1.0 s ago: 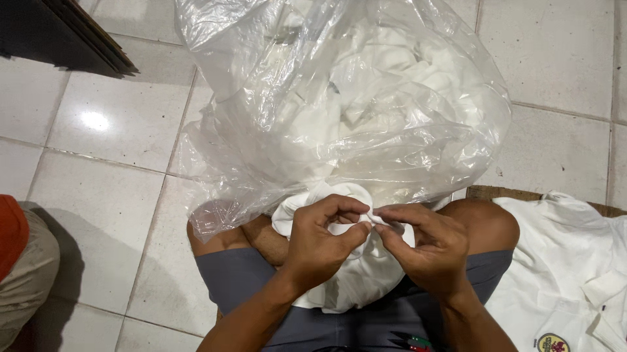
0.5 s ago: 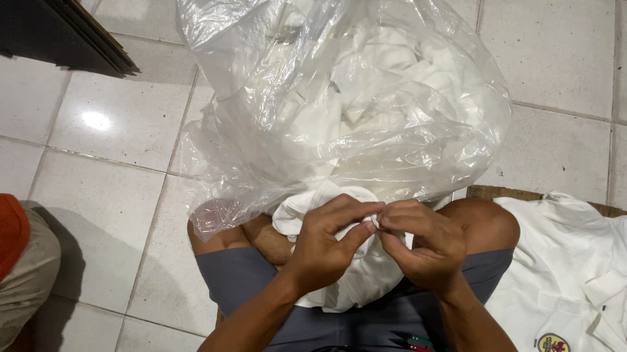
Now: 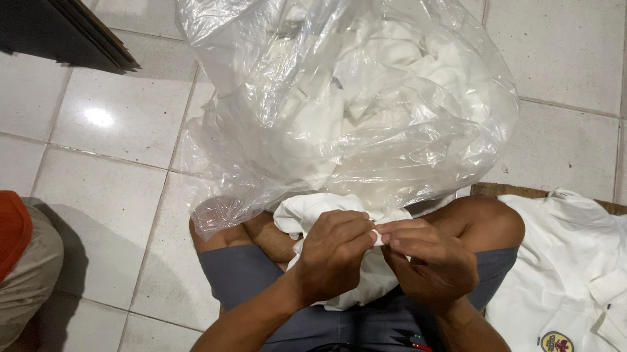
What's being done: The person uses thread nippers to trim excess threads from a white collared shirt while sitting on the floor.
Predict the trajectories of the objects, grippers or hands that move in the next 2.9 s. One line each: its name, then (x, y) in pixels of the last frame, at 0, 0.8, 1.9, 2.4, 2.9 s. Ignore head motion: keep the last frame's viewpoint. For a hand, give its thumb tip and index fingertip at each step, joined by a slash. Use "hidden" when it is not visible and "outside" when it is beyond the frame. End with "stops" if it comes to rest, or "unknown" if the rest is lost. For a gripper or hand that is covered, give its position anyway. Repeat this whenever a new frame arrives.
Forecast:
left hand: (365, 239)/(373, 237) (359, 241)/(367, 230) (358, 253)/(346, 251) (349, 246)/(345, 235) (355, 245)/(356, 236)
right hand: (377, 245)/(392, 248) (377, 250)/(376, 257) (366, 257)/(366, 256) (357, 259)/(351, 255) (363, 231)/(372, 242)

